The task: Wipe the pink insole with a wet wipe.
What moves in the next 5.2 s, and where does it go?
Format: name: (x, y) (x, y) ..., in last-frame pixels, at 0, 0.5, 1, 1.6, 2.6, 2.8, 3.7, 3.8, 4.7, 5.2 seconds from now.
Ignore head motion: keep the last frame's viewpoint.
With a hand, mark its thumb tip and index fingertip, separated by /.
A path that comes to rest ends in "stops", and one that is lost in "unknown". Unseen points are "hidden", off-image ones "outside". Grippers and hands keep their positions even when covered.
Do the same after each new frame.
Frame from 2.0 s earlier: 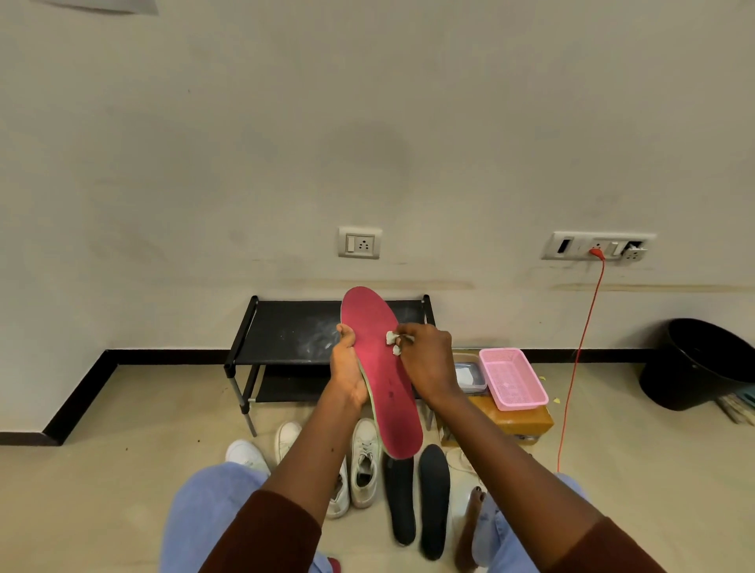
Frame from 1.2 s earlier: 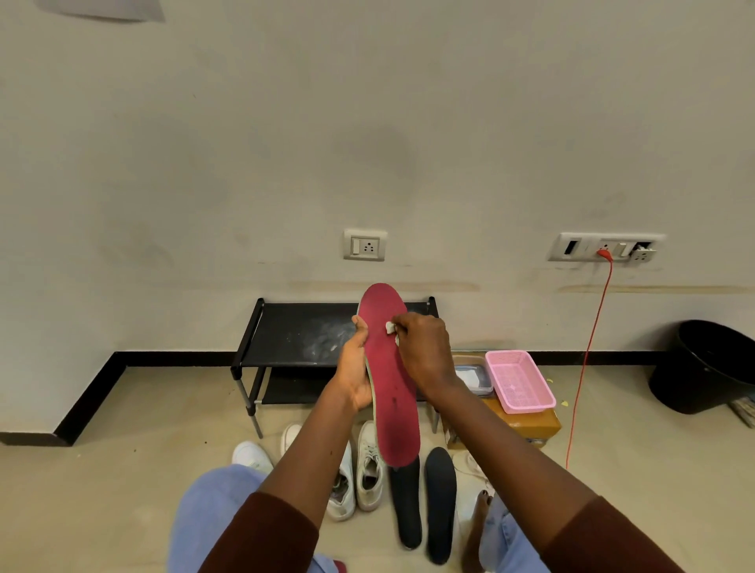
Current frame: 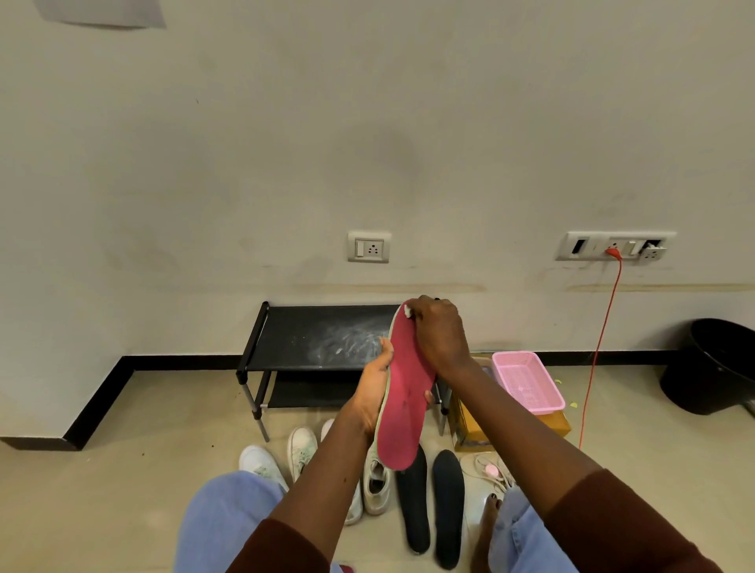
pink insole: (405, 385) (398, 377) (401, 387) (398, 384) (402, 385) (403, 390) (395, 365) (394, 370) (390, 349) (377, 346)
white wet wipe: (408, 311) (384, 368) (404, 313) (404, 320) (396, 334) (402, 314) (382, 358) (388, 337) (376, 355) (372, 412)
left hand: (388, 336)/(428, 357) (370, 331)/(421, 351) (380, 336)/(422, 362) (377, 335)/(420, 359) (384, 334)/(423, 353) (386, 336)/(428, 362) (366, 335)/(410, 345) (371, 340)/(413, 347) (365, 332)/(404, 337) (347, 336)/(396, 341)
right hand: (425, 308)/(409, 310) (391, 360)/(381, 361) (421, 313)/(406, 312) (413, 315)/(405, 320) (406, 330)/(396, 333) (419, 312)/(402, 312) (391, 350)/(380, 351) (396, 333)/(386, 333) (378, 345)/(372, 355) (372, 409)/(365, 408)

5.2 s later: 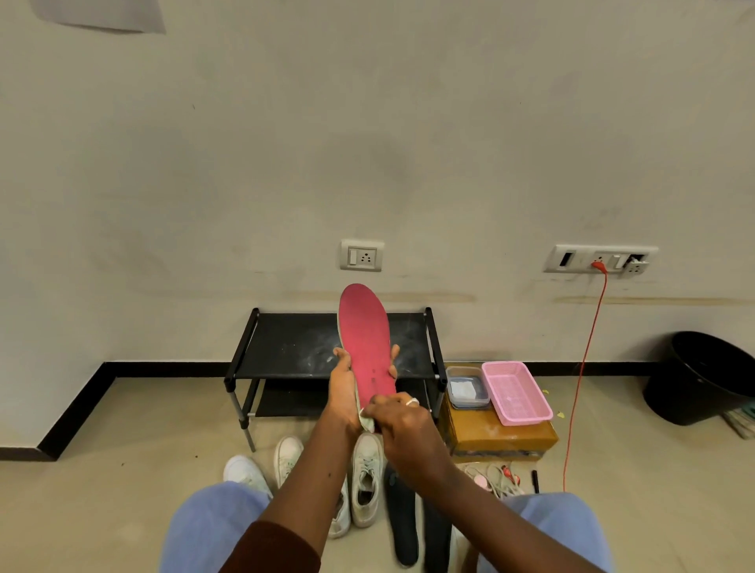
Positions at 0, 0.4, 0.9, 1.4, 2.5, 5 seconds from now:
pink insole: (370, 354) (383, 358) (376, 363) (375, 356) (377, 352) (401, 397)
white wet wipe: (366, 421) (376, 362) (367, 412) (369, 401) (373, 389) (375, 384)
left hand: (341, 344)/(389, 350) (359, 347)/(397, 354) (347, 346)/(395, 356) (359, 340)/(397, 353) (358, 338)/(401, 341) (395, 386)/(401, 384)
right hand: (367, 418)/(359, 417) (381, 354)/(372, 360) (371, 405)/(359, 405) (370, 394)/(358, 393) (383, 378)/(370, 377) (379, 385)/(369, 389)

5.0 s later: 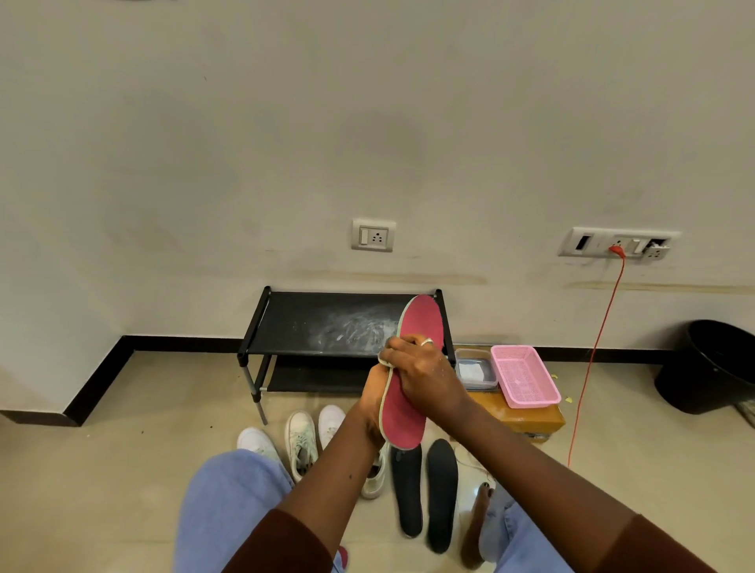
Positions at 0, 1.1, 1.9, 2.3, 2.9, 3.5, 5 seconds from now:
pink insole: (409, 373) (406, 389) (418, 406) (408, 393) (415, 392) (393, 366) (383, 354)
white wet wipe: (385, 359) (394, 334) (411, 319) (404, 360) (423, 314) (414, 373) (393, 362)
left hand: (403, 363)/(410, 361) (390, 356)/(411, 354) (403, 343)/(433, 353) (386, 341)/(421, 346) (386, 339)/(422, 345) (364, 323)/(399, 326) (361, 313)/(398, 318)
right hand: (388, 360)/(378, 364) (406, 330)/(393, 336) (426, 323)/(415, 331) (420, 362)/(406, 369) (435, 317)/(421, 309) (429, 364)/(414, 352) (410, 348)/(391, 343)

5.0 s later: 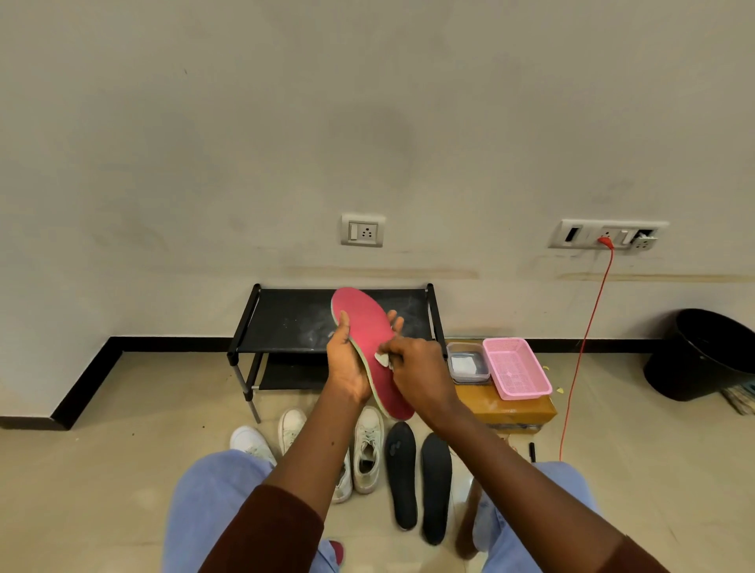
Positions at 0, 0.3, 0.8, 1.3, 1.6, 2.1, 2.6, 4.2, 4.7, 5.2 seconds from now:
pink insole: (373, 351) (364, 348) (379, 340) (400, 359) (402, 373) (399, 382) (369, 444) (372, 509) stops
pink insole: (337, 552) (337, 552) (337, 552) (337, 552) (337, 552) (337, 552) (337, 552) hidden (306, 539) (337, 492)
white wet wipe: (382, 358) (377, 398) (384, 369) (397, 358) (400, 388) (405, 375) (387, 451) hidden hidden (365, 520)
left hand: (349, 310)/(387, 314) (335, 312)/(383, 315) (357, 313)/(400, 328) (375, 324)/(421, 334) (376, 336)/(422, 347) (369, 350)/(410, 359) (347, 419)/(361, 429) unknown
right hand: (399, 344)/(380, 339) (389, 393)/(370, 389) (402, 359)/(380, 354) (409, 347)/(389, 348) (412, 376)/(392, 373) (416, 370)/(400, 366) (393, 451)/(382, 442) (350, 545)/(341, 542) (351, 559)/(348, 557) (371, 516)/(364, 517)

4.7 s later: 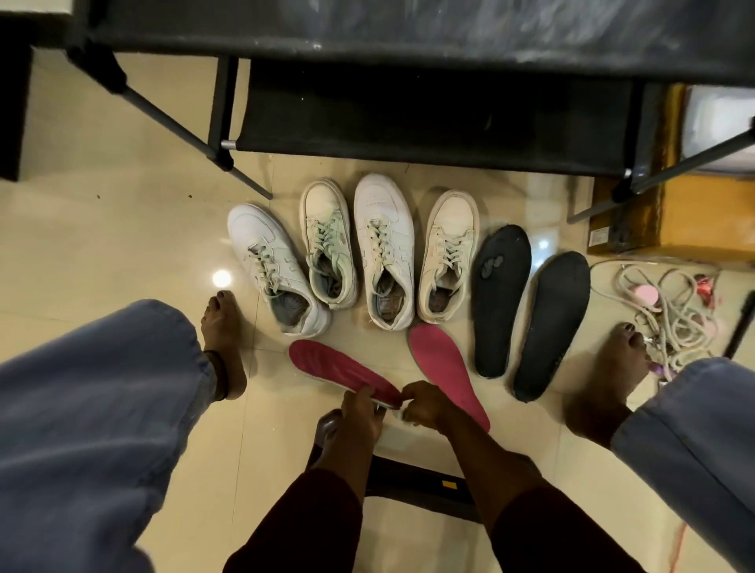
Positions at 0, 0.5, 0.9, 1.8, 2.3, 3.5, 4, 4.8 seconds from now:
pink insole: (344, 372) (377, 469) hidden hidden hidden hidden hidden hidden
left hand: (376, 394)/(372, 386) (391, 436)/(410, 424) unknown
right hand: (404, 419)/(400, 407) (451, 509)/(436, 535) unknown

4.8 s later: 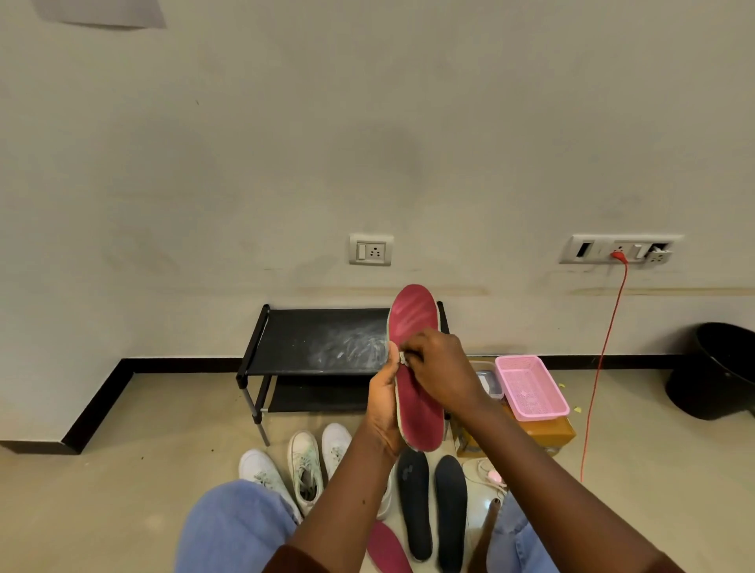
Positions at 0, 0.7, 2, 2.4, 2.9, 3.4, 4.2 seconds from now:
pink insole: (416, 367) (410, 365) (406, 353) (410, 352) (408, 351) (417, 357) (415, 358)
white wet wipe: (403, 357) (399, 383) (402, 367) (405, 382) (396, 388) (404, 357) (406, 391)
left hand: (399, 348)/(429, 348) (387, 343)/(434, 351) (376, 338)/(420, 346) (389, 334)/(435, 345) (382, 333)/(438, 340) (391, 337)/(429, 344) (379, 330)/(439, 350)
right hand: (405, 348)/(394, 347) (403, 375)/(399, 374) (408, 363)/(401, 356) (407, 367)/(404, 362) (404, 374)/(389, 368) (410, 345)/(403, 343) (411, 381)/(404, 371)

